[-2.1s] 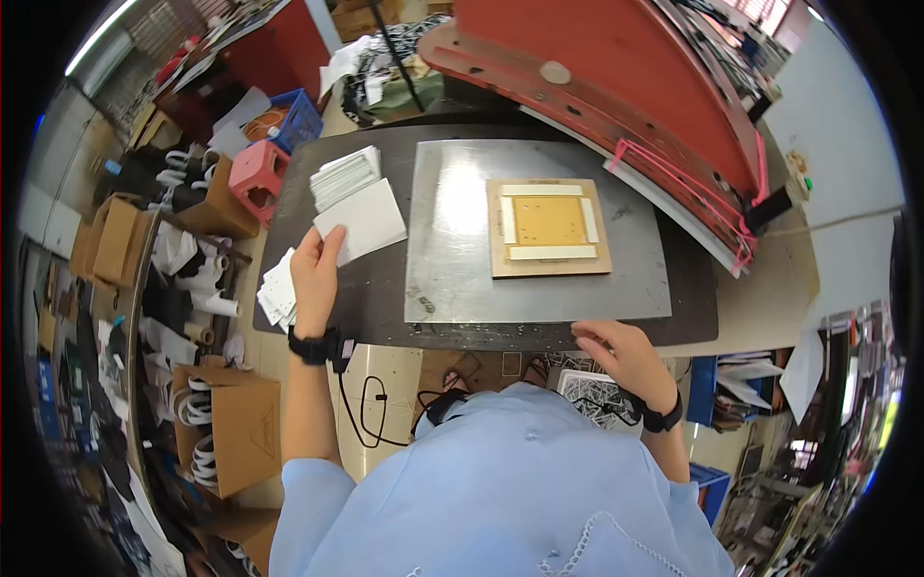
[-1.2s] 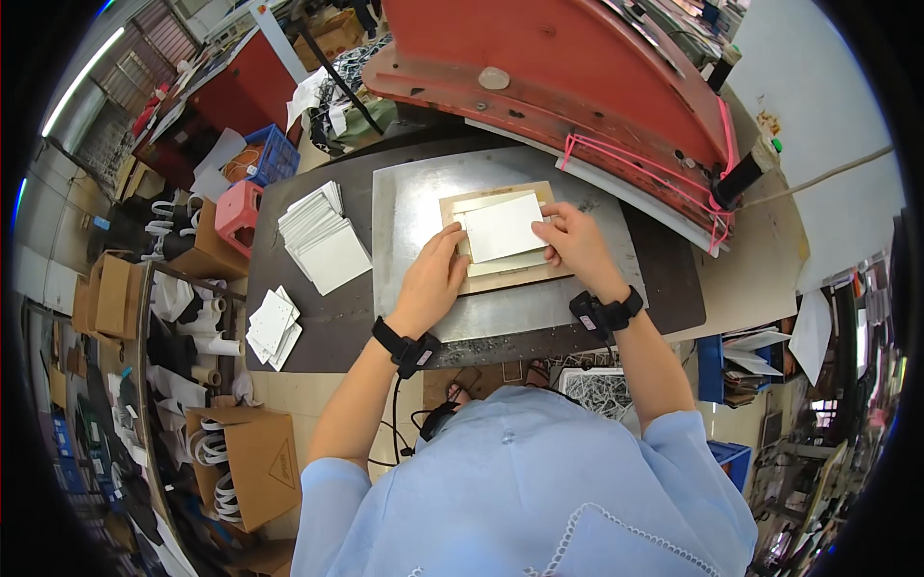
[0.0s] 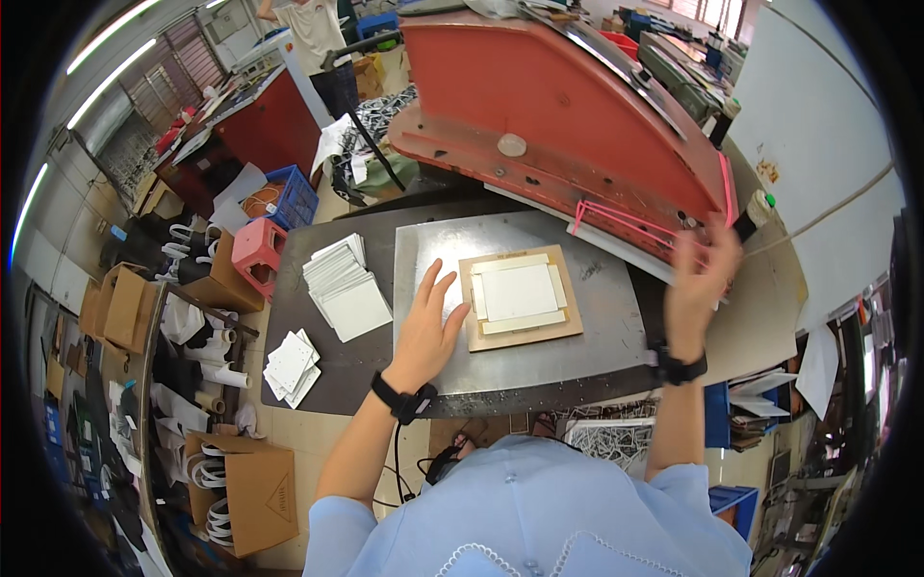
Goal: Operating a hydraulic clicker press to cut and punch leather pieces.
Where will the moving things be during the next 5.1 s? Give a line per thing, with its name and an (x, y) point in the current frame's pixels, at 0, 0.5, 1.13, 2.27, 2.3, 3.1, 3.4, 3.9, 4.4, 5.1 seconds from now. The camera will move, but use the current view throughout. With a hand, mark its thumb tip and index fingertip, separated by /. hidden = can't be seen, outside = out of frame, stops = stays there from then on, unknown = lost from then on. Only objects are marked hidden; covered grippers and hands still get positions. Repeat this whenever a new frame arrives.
red press swing arm: (577, 144) (577, 127) (533, 185) (488, 219) (487, 218) (551, 191) (550, 168) (508, 142) stops
left hand: (464, 309)/(451, 276) (493, 370)/(496, 356) (620, 421)/(609, 305) (427, 373)/(458, 350) (428, 373)/(459, 349) (605, 428)/(620, 340) (496, 345)/(490, 305) (130, 372)/(124, 381) (458, 341)/(456, 318) (500, 338)/(493, 308)
right hand: (686, 236)/(714, 217) (729, 219)/(745, 207) (785, 248)/(791, 225) (749, 242)/(735, 250) (750, 242)/(736, 249) (788, 243)/(762, 215) (754, 272)/(721, 246) (758, 198)/(721, 176) (737, 228)/(744, 207) (551, 283)/(562, 280)

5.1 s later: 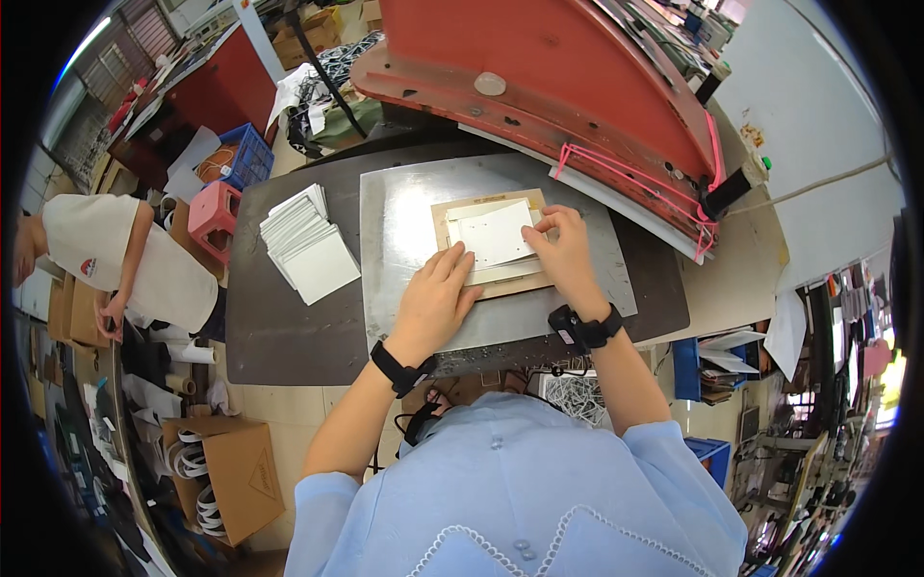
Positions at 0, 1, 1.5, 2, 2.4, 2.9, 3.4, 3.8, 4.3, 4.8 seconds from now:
white leather rectangle: (495, 235) (486, 334) (280, 314) (259, 341) stops
white leather rectangle: (322, 270) (322, 270) (322, 270) (319, 269) (297, 272) (300, 263) (543, 264) (503, 238) (498, 236) (495, 237)
left hand: (477, 290)/(468, 258) (455, 338)/(458, 328) (255, 331)/(253, 320) (316, 277)/(287, 282) (287, 277)/(283, 282) (277, 272)/(290, 286) (465, 280)/(458, 253) (459, 269)/(454, 241) (460, 266)/(460, 239) (467, 264)/(463, 229)
right hand: (529, 230)/(540, 226) (512, 287)/(496, 279) (527, 279)/(522, 270) (652, 347)/(653, 325) (577, 321)/(571, 304) (541, 322)/(531, 303) (570, 264)/(563, 268) (532, 232)/(525, 222) (526, 234)/(523, 219) (527, 240)/(522, 223)

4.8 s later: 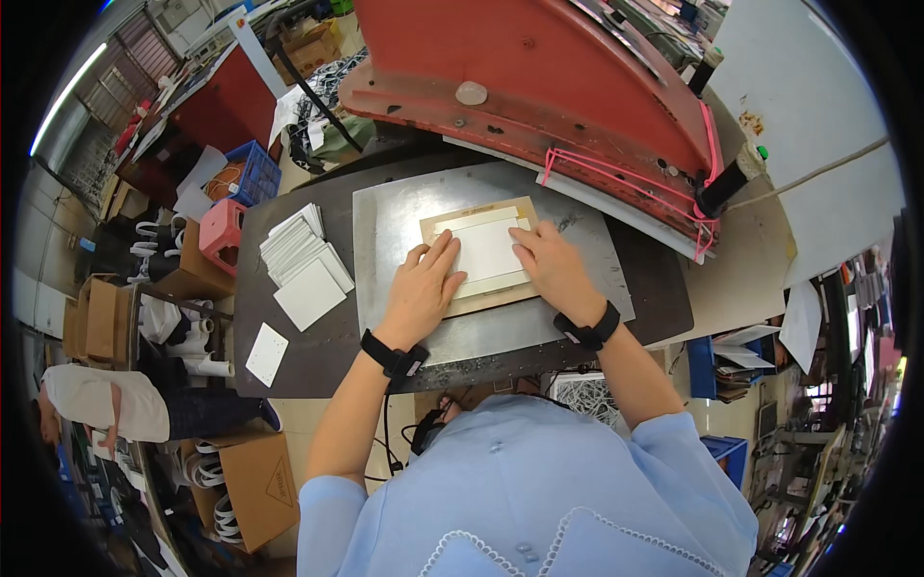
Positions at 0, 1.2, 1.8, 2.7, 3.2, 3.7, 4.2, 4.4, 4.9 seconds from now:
white leather rectangle: (482, 250) (489, 268) (489, 268) (489, 268) (489, 268) (489, 268) (489, 268) (489, 268) (479, 248)
red press swing arm: (549, 94) (552, 84) (534, 127) (478, 171) (489, 151) (553, 142) (546, 90) stops
left hand: (460, 276)/(455, 242) (475, 359)/(479, 345) (554, 374)/(551, 283) (333, 374)/(373, 346) (387, 422)/(418, 342) (508, 336)/(508, 296) (465, 297)/(459, 266) (468, 303)/(459, 268) (466, 298)/(453, 259)
right hand: (520, 250)/(515, 232) (711, 187)/(732, 171) (770, 210)/(789, 188) (717, 224)/(696, 216) (740, 186)/(715, 178) (772, 240)/(735, 208) (724, 203)/(741, 177) (609, 244)/(610, 223) (508, 245)/(520, 245)

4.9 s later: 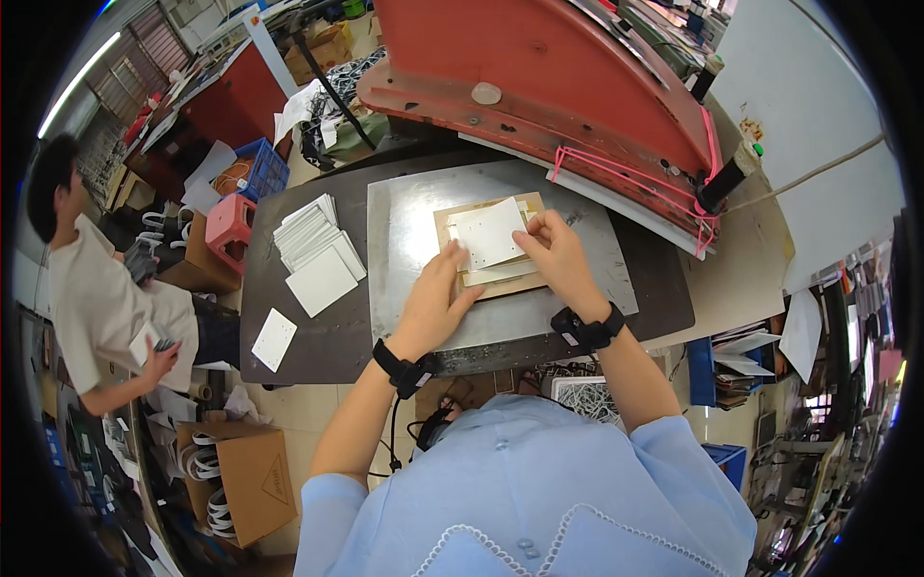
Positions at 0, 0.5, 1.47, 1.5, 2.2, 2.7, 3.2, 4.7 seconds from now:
white leather rectangle: (491, 234) (518, 328) (266, 344) stops
white leather rectangle: (322, 281) (322, 281) (322, 281) (322, 281) (420, 294) (506, 239) (497, 238) (484, 249)
thin white leather offcut: hidden (512, 273) (661, 375) (662, 377) hidden hidden hidden hidden
left hand: (475, 287)/(463, 250) (493, 326)/(495, 314) (280, 310)/(258, 299) (288, 302)/(263, 294) (390, 301)/(397, 295) (463, 271)/(459, 245) (469, 265)/(467, 243) (496, 337)/(501, 323)
right hand: (517, 237)/(528, 237) (551, 250)/(540, 239) (664, 384)/(668, 366) (667, 384)/(672, 363) (515, 319)/(503, 308) (536, 235)/(536, 215) (524, 242)/(530, 219) (707, 179)/(728, 167)

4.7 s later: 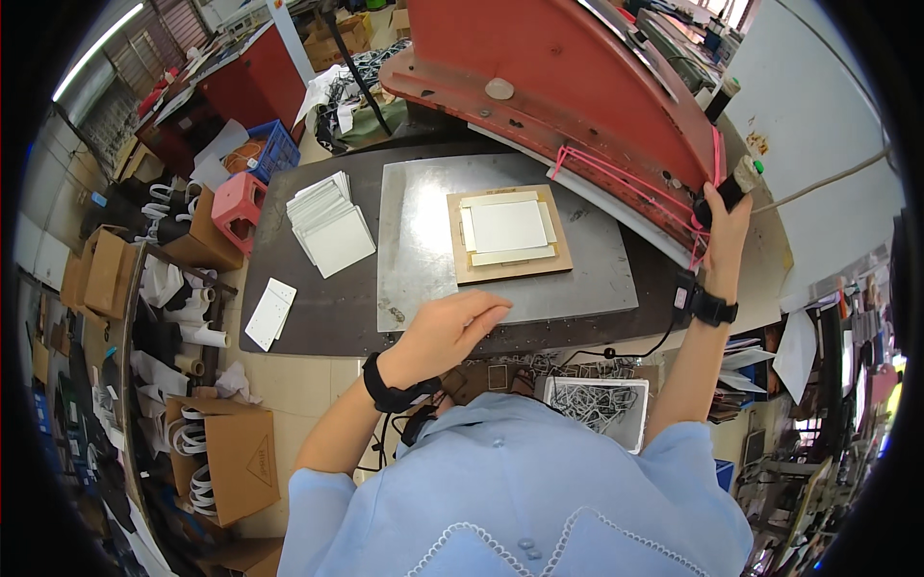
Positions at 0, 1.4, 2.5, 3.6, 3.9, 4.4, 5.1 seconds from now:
white leather rectangle: (508, 226) (508, 226) (508, 226) (499, 212) (510, 259) (525, 355) (281, 308)
red press swing arm: (572, 89) (509, 160) (568, 132) (570, 96) stops
thin white leather offcut: hidden hidden hidden hidden hidden (520, 290) (642, 378)
left hand: (499, 314)/(504, 303) (347, 291)/(388, 271) (522, 308)/(524, 255) (479, 266)/(461, 226) (481, 269)/(477, 251) (506, 334)/(515, 324) (260, 304)/(257, 294)
right hand: (709, 183)/(730, 174) (722, 202)/(703, 192) (748, 216)/(723, 184) (527, 227)/(537, 228) (549, 255)/(550, 253) (548, 286)/(545, 288) (656, 360)/(657, 350)

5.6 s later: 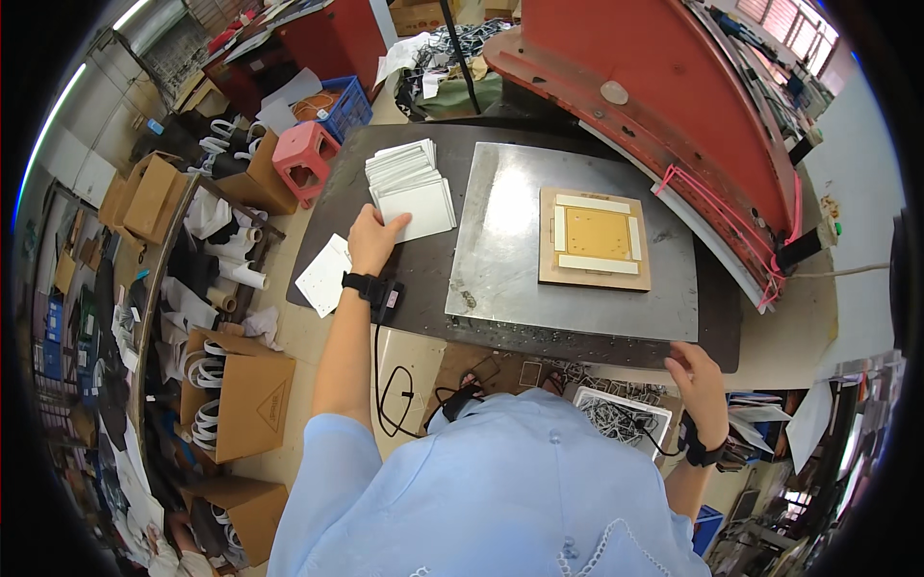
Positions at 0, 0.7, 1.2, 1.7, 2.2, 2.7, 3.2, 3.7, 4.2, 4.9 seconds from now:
white leather rectangle: (417, 211) (588, 294) (601, 231) (599, 233) (598, 234) (603, 235) (603, 235) (603, 235) hidden hidden
red press swing arm: (671, 110) (671, 110) (671, 110) (671, 110) (671, 110) (671, 110) (674, 112) (675, 121) (674, 149) (618, 158)
left hand: (404, 215)/(381, 222) (557, 286)/(559, 288) (556, 252)/(558, 223) (562, 245)/(565, 220) (565, 252)/(567, 219) (562, 238)/(561, 204) (528, 269)/(532, 256) (624, 345)/(649, 302) (685, 380)/(704, 261) (482, 279)/(520, 273)
right hand: (672, 363)/(676, 346) (616, 300)/(605, 303) (624, 232)/(626, 235) (619, 236)/(626, 232) (620, 251)/(621, 233) (636, 241)/(640, 215) (797, 227)/(809, 223) (772, 279)/(795, 260) (843, 269)/(846, 251) (810, 264)/(789, 254)

